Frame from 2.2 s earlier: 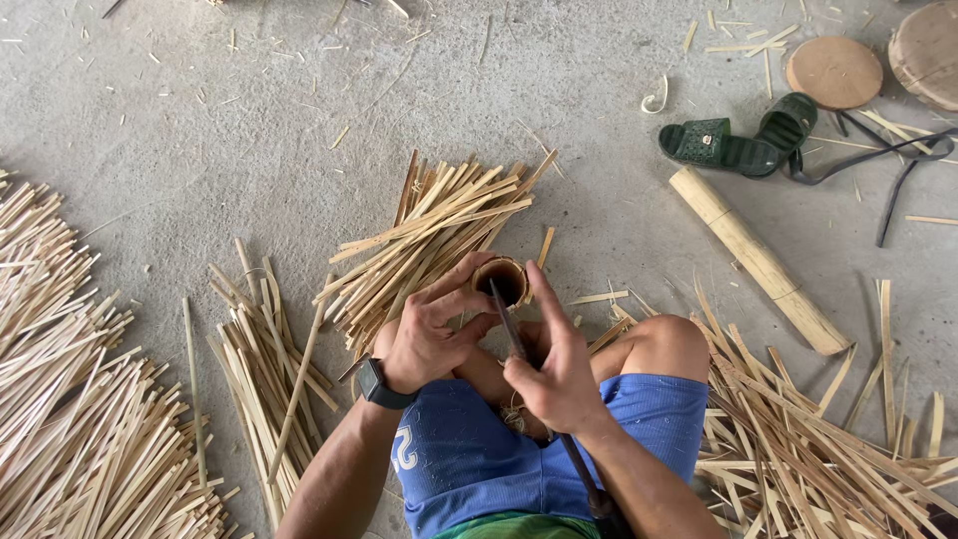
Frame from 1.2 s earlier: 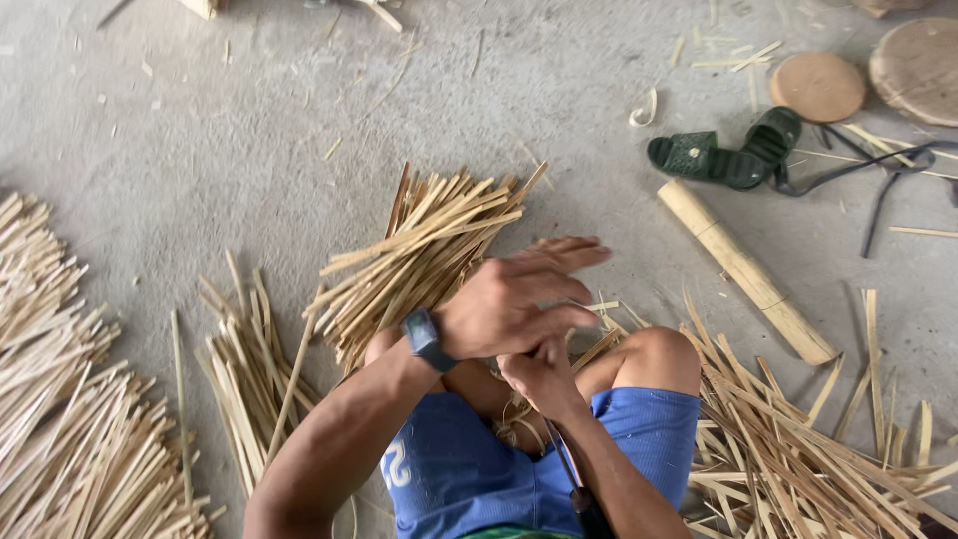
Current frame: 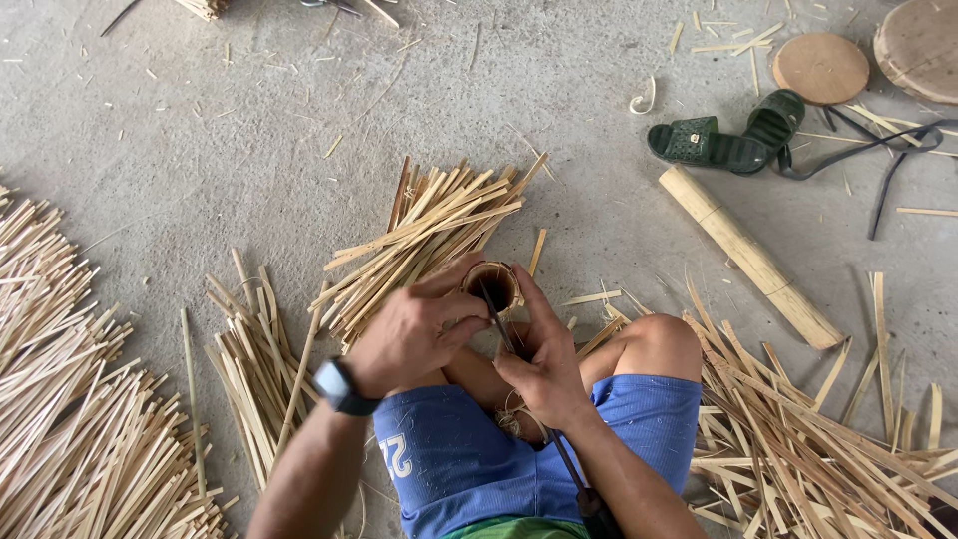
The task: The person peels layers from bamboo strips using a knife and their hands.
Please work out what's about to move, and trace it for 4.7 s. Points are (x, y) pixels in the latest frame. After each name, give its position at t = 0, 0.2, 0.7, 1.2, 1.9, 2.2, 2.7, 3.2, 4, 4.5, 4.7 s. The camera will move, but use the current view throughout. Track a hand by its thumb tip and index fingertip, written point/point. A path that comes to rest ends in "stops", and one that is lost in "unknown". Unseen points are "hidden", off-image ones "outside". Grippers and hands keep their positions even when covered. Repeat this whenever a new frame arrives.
bamboo tube split into strips: (491, 290) (487, 286) (477, 275) (497, 291) (497, 291) (485, 296) (482, 272) (494, 288) (503, 291) (485, 261) (490, 289)
left hand: (491, 320)/(494, 309) (581, 307)/(578, 270) (470, 313)/(468, 300) (496, 326)/(493, 312) (494, 328)/(494, 313) (515, 290)/(508, 263) (470, 307)/(466, 291) (494, 325)/(487, 310) (500, 329)/(496, 319) (628, 331)/(644, 275) (504, 305)/(496, 266)
right hand: (504, 360)/(522, 271) (508, 361)/(522, 301) (494, 341)/(502, 277) (509, 355)/(531, 265) (507, 363)/(528, 269) (493, 363)/(511, 291) (497, 333)/(505, 275) (512, 357)/(524, 263) (513, 362)/(535, 264) (515, 345)/(525, 311) (506, 346)/(509, 290)

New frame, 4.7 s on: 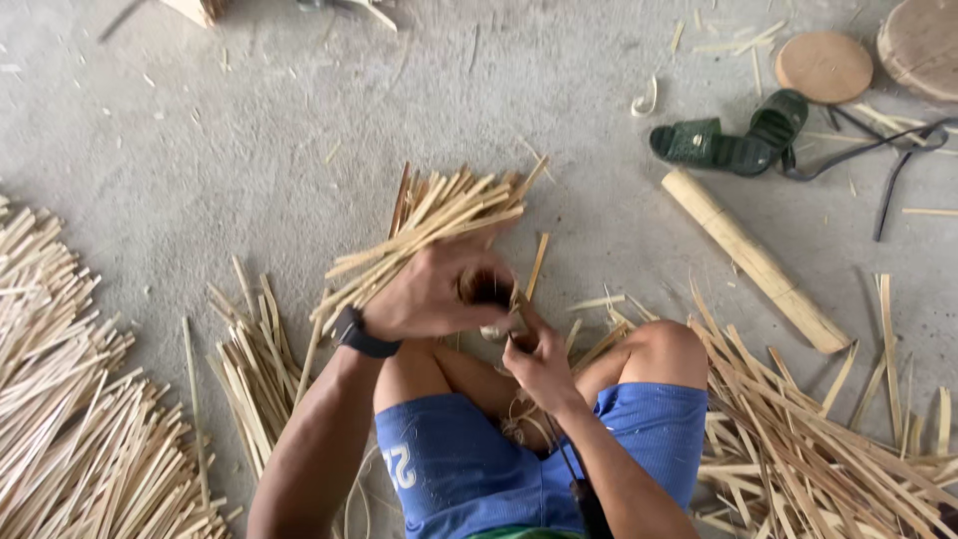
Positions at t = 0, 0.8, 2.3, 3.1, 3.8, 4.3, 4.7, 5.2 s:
long knife with black handle: (558, 436) (543, 434) (559, 431) (543, 422) (552, 425) (557, 423) (552, 426) (561, 409)
bamboo tube split into strips: (488, 295) (494, 296) (498, 274) (483, 271) (486, 276) (496, 277) (505, 264) (495, 227)
left hand: (502, 311)/(493, 272) (486, 330)/(492, 319) (493, 330)/(484, 284) (481, 307)/(477, 288) (477, 315)/(482, 300) (494, 268)/(487, 259) (548, 271)/(532, 237) (517, 261)/(504, 248)
right hand: (505, 351)/(507, 296) (505, 361)/(524, 271) (513, 336)/(523, 283) (503, 343)/(516, 256) (499, 344)/(520, 253) (506, 337)/(518, 252) (504, 323)/(507, 294) (514, 321)/(516, 315)

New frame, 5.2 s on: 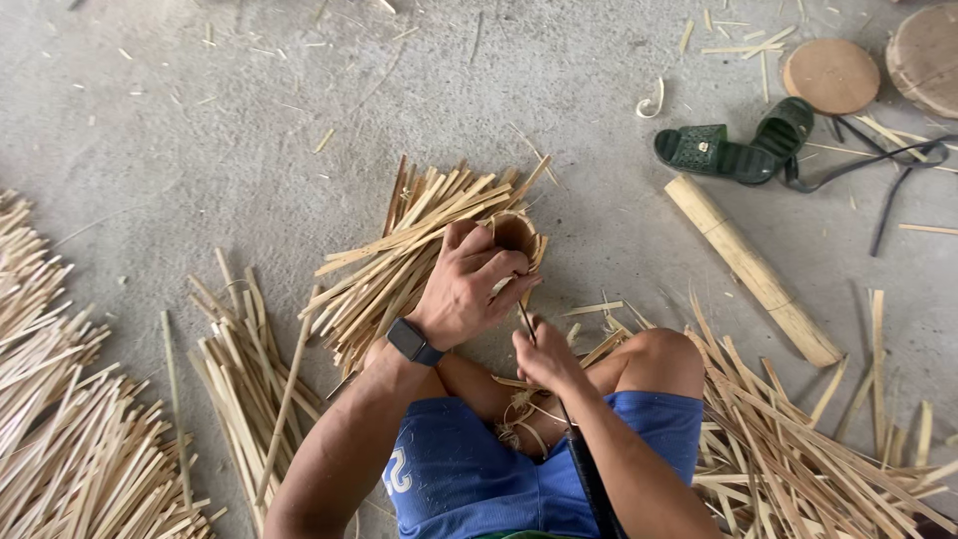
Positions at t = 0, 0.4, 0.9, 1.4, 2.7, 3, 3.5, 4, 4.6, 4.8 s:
long knife with black handle: (570, 428) (575, 440) (575, 431) (567, 438) (565, 531) stops
bamboo tube split into strips: (512, 246) (535, 274) (518, 212) (579, 154) (548, 258) (555, 255) (544, 317) (526, 333) (543, 328) (580, 320)
curved half section of bamboo: hidden hidden hidden hidden (598, 178) (618, 215) stops
left hand: (534, 282)/(521, 268) (544, 308)/(549, 285) (542, 242)/(531, 222) (571, 192)/(600, 153) (558, 223)/(602, 172) (549, 221)/(587, 195) (558, 313)/(562, 302) (551, 337)/(545, 320) (552, 302)/(546, 298) (555, 272)/(550, 297)
right hand: (517, 331)/(518, 324) (513, 321)/(520, 336) (517, 337)/(519, 330) (516, 391)/(541, 378) (876, 316)/(867, 315) (937, 505)/(915, 509) (593, 346)/(620, 295) (539, 330)/(548, 315) (595, 304)/(608, 278) (558, 314)/(569, 290)

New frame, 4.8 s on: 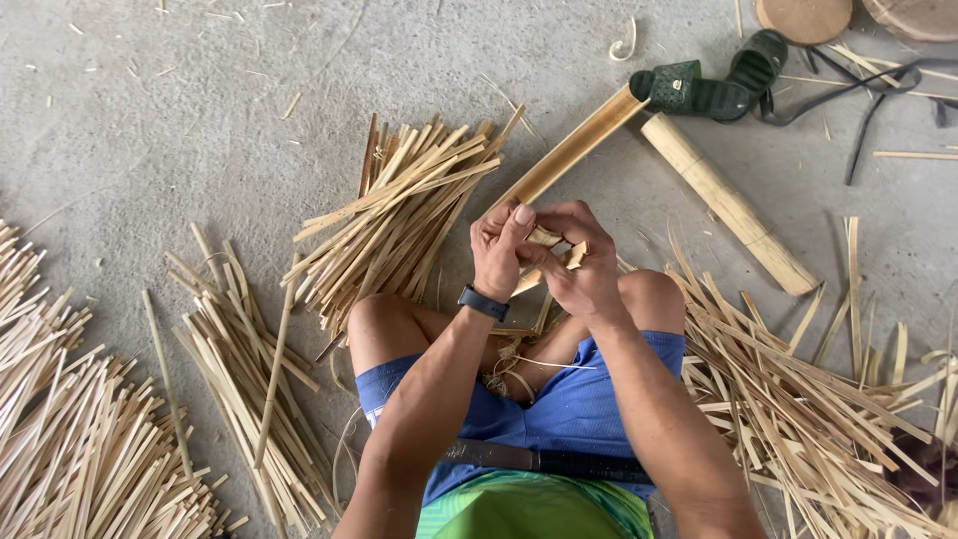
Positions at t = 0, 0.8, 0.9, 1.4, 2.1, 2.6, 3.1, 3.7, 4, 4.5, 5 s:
bamboo tube split into strips: (545, 255) (557, 225) (551, 232) (608, 288) (544, 268) (534, 256) (539, 250) (533, 250) (504, 248) (479, 237) (425, 222)
left hand: (520, 209)/(517, 236) (518, 187)/(533, 194) (502, 187)/(514, 202) (340, 207)/(384, 228) (536, 283)/(539, 254) (524, 260)/(517, 239) (507, 232)/(511, 224) (484, 225)/(510, 215) (523, 253)/(520, 240) (495, 232)/(486, 208) (453, 222)/(454, 209)
right hand: (521, 249)/(531, 223) (539, 209)/(552, 207) (542, 213)/(547, 209) (646, 245)/(652, 245) (553, 258)/(568, 249) (534, 248)/(545, 225) (575, 229)/(582, 224) (560, 229)/(574, 219) (524, 243)/(531, 219) (554, 208)/(557, 186) (618, 223)/(639, 208)

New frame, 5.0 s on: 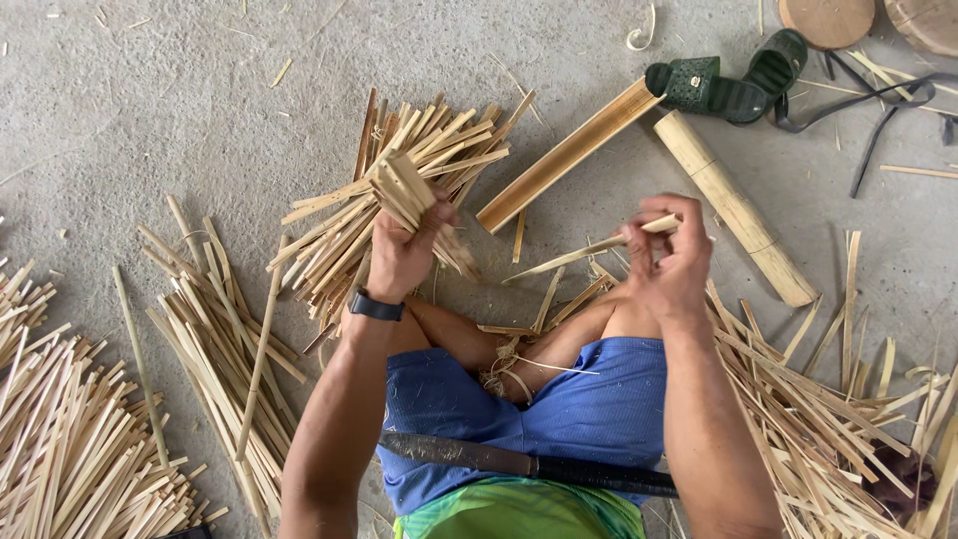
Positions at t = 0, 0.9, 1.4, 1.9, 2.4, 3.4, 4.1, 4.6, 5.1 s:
bamboo tube split into strips: (419, 210) (439, 173) hidden hidden hidden hidden hidden hidden hidden
curved half section of bamboo: (570, 156) (570, 156) (570, 156) (556, 115) (533, 205) (518, 250) (494, 266) (548, 262) (547, 239)
pile of flat bamboo strips: (386, 202) (386, 202) (419, 174) (420, 170) (418, 200) stops
left hand: (448, 211)/(451, 197) (433, 225)/(405, 190) (422, 215)/(361, 168) (487, 177)/(453, 140) (543, 223)/(525, 176) (538, 227)/(502, 220) (406, 206)/(402, 216) (533, 196)/(515, 213) (500, 164)/(500, 179)
right hand: (623, 222)/(644, 208) (602, 238)/(599, 236) (523, 215)/(526, 222) (501, 228)/(494, 217) (552, 186)/(554, 149) (534, 248)/(543, 238) (768, 197)/(780, 195) (644, 230)/(675, 186) (548, 225)/(555, 223)

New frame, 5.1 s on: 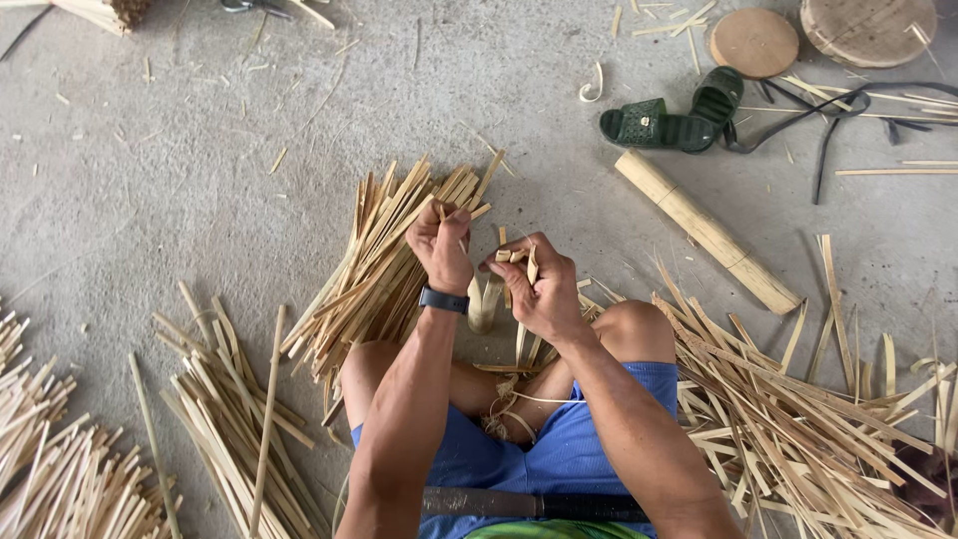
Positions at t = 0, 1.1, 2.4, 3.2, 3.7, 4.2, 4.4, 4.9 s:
curved half section of bamboo: (494, 273) (605, 284) (524, 267) (508, 268) (526, 263) (530, 276) (601, 269) (535, 288)
left hand: (458, 214)/(459, 228) (350, 210)/(373, 223) (518, 292)/(511, 250) (504, 270)/(501, 259) (516, 277)/(517, 266) (446, 263)/(448, 253) (400, 254)/(395, 246) (523, 303)/(529, 281)
right hand: (498, 262)/(506, 259) (628, 230)/(630, 230) (516, 253)/(528, 239) (507, 248)/(522, 249) (533, 243)/(543, 245) (619, 230)/(630, 230) (615, 236)/(629, 237) (550, 280)/(550, 275)

